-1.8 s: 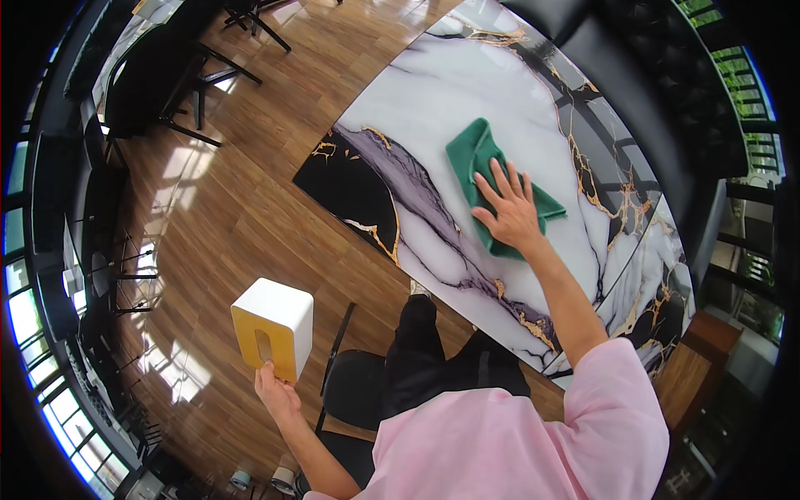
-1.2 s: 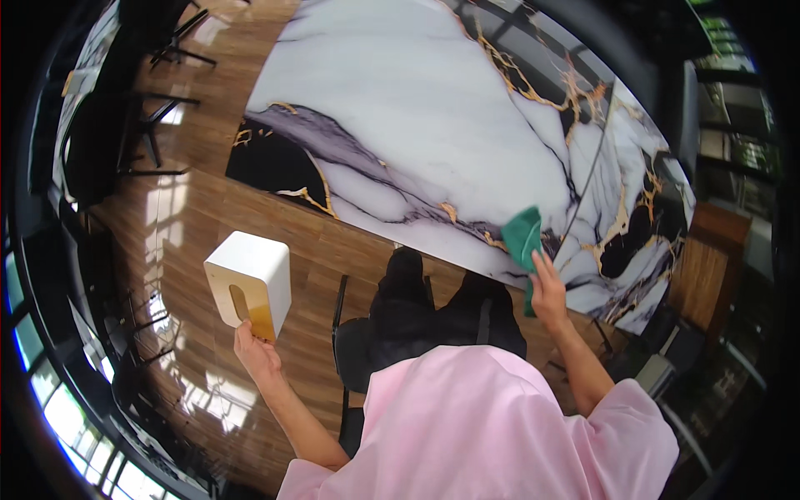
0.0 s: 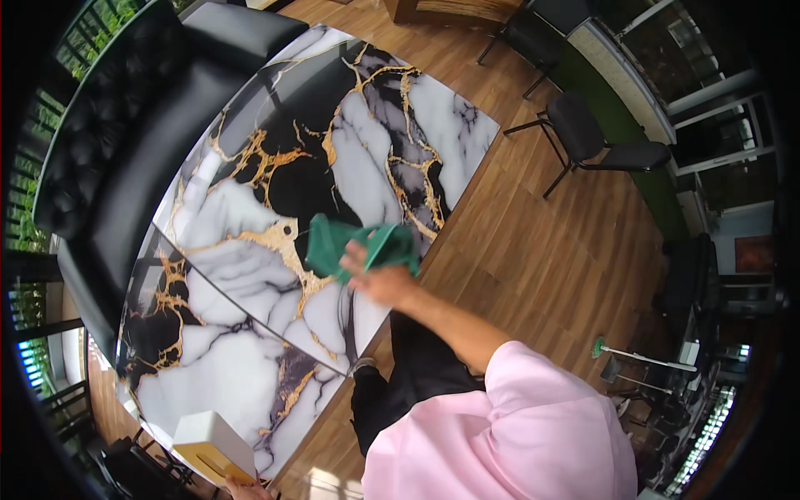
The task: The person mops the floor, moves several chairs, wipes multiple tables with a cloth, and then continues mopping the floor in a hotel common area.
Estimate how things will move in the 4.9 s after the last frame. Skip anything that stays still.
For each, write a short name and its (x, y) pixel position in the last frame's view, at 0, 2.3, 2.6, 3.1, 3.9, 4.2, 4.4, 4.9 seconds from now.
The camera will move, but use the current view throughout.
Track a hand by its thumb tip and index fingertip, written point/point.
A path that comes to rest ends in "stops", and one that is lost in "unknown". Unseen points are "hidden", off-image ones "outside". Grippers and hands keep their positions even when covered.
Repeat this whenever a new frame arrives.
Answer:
green cleaning cloth: (359, 249) (313, 122) (142, 273) (213, 475) (225, 427) (309, 166) (415, 126) (334, 314)
white tissue box with wooden lid: (214, 447) (243, 452) (264, 489) outside (162, 420) (170, 352) (185, 330) (193, 325)
left hand: (224, 473)/(226, 467) (268, 475)/(268, 469) outside outside (179, 444)/(182, 442) (171, 376)/(174, 373) (180, 350)/(183, 348) (206, 427)/(198, 419)
right hand: (356, 285)/(347, 264) (304, 127)/(321, 100) (137, 289)/(131, 258) (218, 478)/(206, 475) (249, 446)/(231, 438) (308, 201)/(303, 176) (405, 148)/(408, 127) (333, 343)/(322, 322)

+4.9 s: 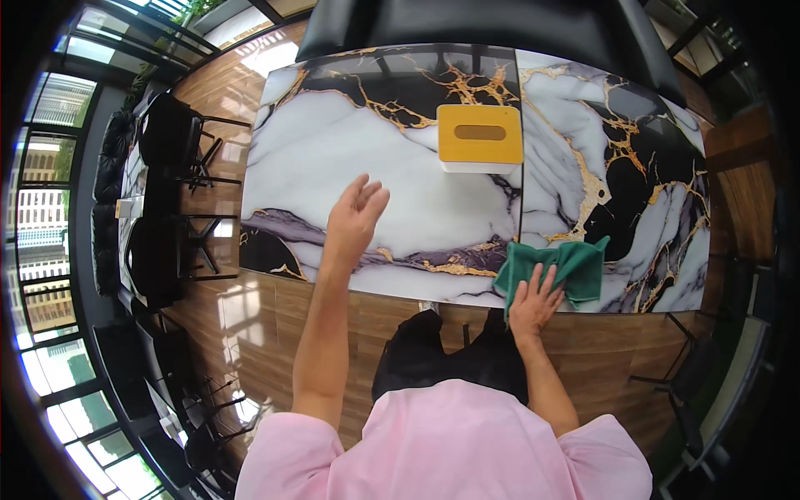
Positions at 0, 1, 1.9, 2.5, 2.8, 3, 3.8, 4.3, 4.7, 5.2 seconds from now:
green cleaning cloth: (552, 270) (534, 266) (683, 376) (710, 360) (703, 380) (667, 429) (588, 489) outside outside outside
black padded chair: (691, 387) (691, 387) (691, 387) (691, 387) (690, 392) (683, 384) (685, 374) (640, 392) (602, 382) (594, 339)
left hand: (382, 198)/(364, 181) (374, 346)/(376, 335) (692, 365)/(684, 360) (713, 359)/(712, 356) (707, 382)/(703, 374) (675, 425)/(667, 420) unknown
right hand: (521, 282)/(538, 263) (524, 312)/(525, 293) (693, 380)/(690, 364) (698, 424)/(696, 423) (698, 436)/(697, 438) (692, 416)/(688, 414) (681, 406)/(679, 406) (640, 437)/(642, 432) (611, 425)/(615, 416) (600, 365)/(606, 359)

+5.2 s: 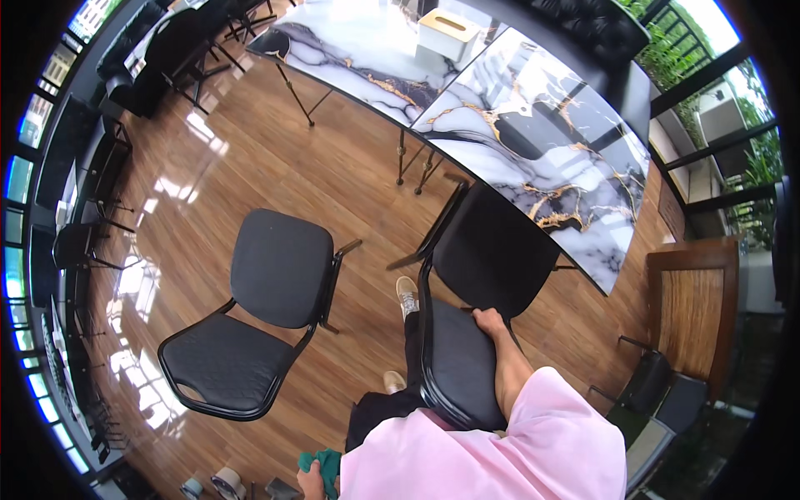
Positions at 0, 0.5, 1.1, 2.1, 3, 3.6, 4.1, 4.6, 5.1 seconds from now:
green cleaning cloth: (322, 467) (331, 478) (252, 444) (152, 267) (203, 129) (187, 134) (215, 126) (198, 106) (224, 89)
black padded chair: (478, 294) (489, 265) (478, 200) stops
black padded chair: (260, 310) (260, 310) (260, 310) (241, 226) (284, 126) (274, 115) (287, 109) (293, 95) (293, 95)
left hand: (317, 462)/(313, 457) (325, 471)/(325, 474) (227, 439)/(234, 436) (147, 233)/(150, 232) (208, 108)/(212, 110) (190, 99)/(201, 100) (227, 95)/(234, 100) (202, 89)/(204, 94) (218, 60)/(230, 72)
right hand: (476, 312)/(484, 317) (491, 240)/(500, 249) (468, 176)/(465, 187) (261, 264)/(255, 272) (293, 154)/(289, 160) (290, 137)/(290, 140) (328, 134)/(327, 143) (403, 116)/(401, 123) (393, 114)/(389, 122)

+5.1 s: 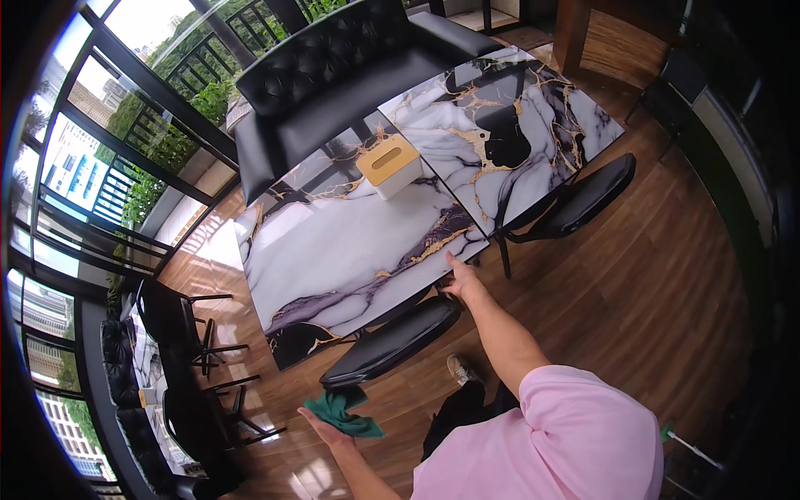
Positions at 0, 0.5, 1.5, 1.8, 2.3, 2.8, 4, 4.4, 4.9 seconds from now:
green cleaning cloth: (341, 411) (307, 371) (392, 439) (421, 391) (412, 368) (468, 394) (734, 267) (719, 190) (695, 101)
black padded chair: (391, 335) (391, 335) (391, 335) (402, 332) (394, 316) (397, 298) (397, 298) hidden hidden
marble-patterned table: (356, 244) (356, 238) (359, 225) (359, 225) (359, 225) (359, 225) (359, 225) (359, 225) hidden
left hand: (299, 406)/(320, 398) (294, 351)/(296, 356) (363, 428)/(372, 422) (375, 368)/(402, 364) (368, 346)/(382, 343) (459, 379)/(458, 374) (737, 242)/(733, 253) (746, 202)/(741, 192) (642, 86)/(638, 87)
right hand: (445, 254)/(444, 261) (445, 260)/(442, 265) (524, 267)/(525, 273) (607, 195)/(603, 203) (581, 206)/(588, 209) (612, 338)/(612, 339) (735, 284)/(731, 282) (720, 203)/(712, 199) (695, 92)/(690, 90)

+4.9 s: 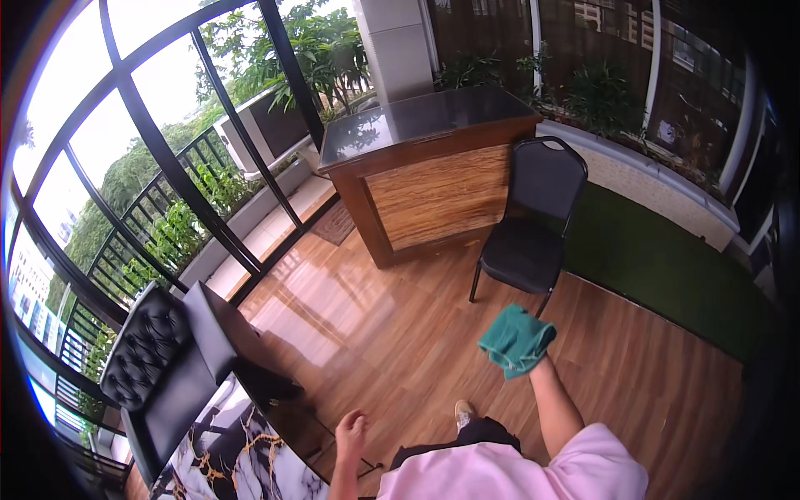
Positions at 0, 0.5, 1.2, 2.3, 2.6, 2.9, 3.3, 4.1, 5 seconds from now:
green cleaning cloth: (516, 340) (420, 131) (450, 120) (493, 97) (435, 102) (333, 143) (430, 110) (468, 116) (498, 99)
left hand: (362, 420)/(362, 414) (317, 350)/(318, 347) (303, 174)/(293, 176) (305, 181)/(305, 193) (307, 179)/(309, 193) (308, 177)/(307, 186) (308, 178)/(306, 186) (308, 179)/(304, 185) (311, 184)/(306, 187)
right hand: (519, 314)/(508, 315) (410, 118)/(405, 120) (434, 122)/(441, 117) (477, 102)/(487, 99) (421, 107)/(428, 101) (324, 153)/(322, 146) (418, 119)/(426, 114) (461, 120)/(468, 116) (487, 102)/(494, 97)

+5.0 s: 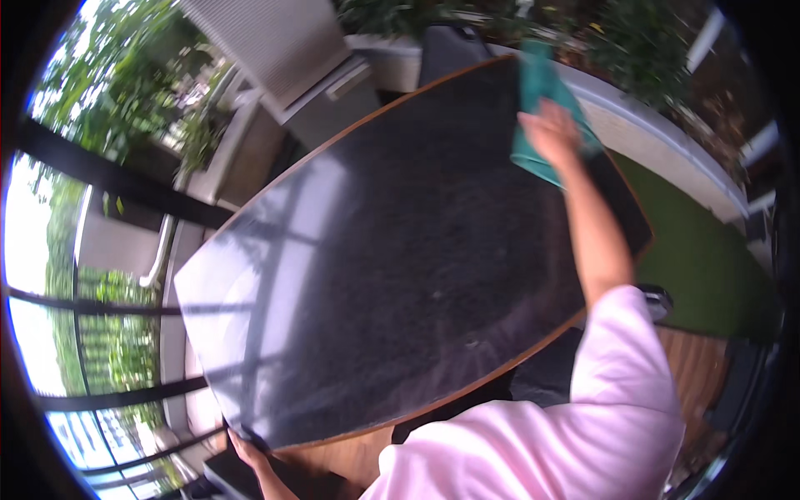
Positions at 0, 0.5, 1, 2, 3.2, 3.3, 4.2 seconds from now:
green cleaning cloth: (550, 119) (259, 310) (592, 294) (395, 451) outside outside hidden
left hand: (236, 436)/(229, 427) (229, 436)/(225, 428) (244, 435)/(231, 426) outside/(294, 489) outside outside unknown
right hand: (522, 127)/(534, 107) (246, 354)/(238, 322) (559, 304)/(580, 277) (394, 465)/(399, 452) outside outside unknown

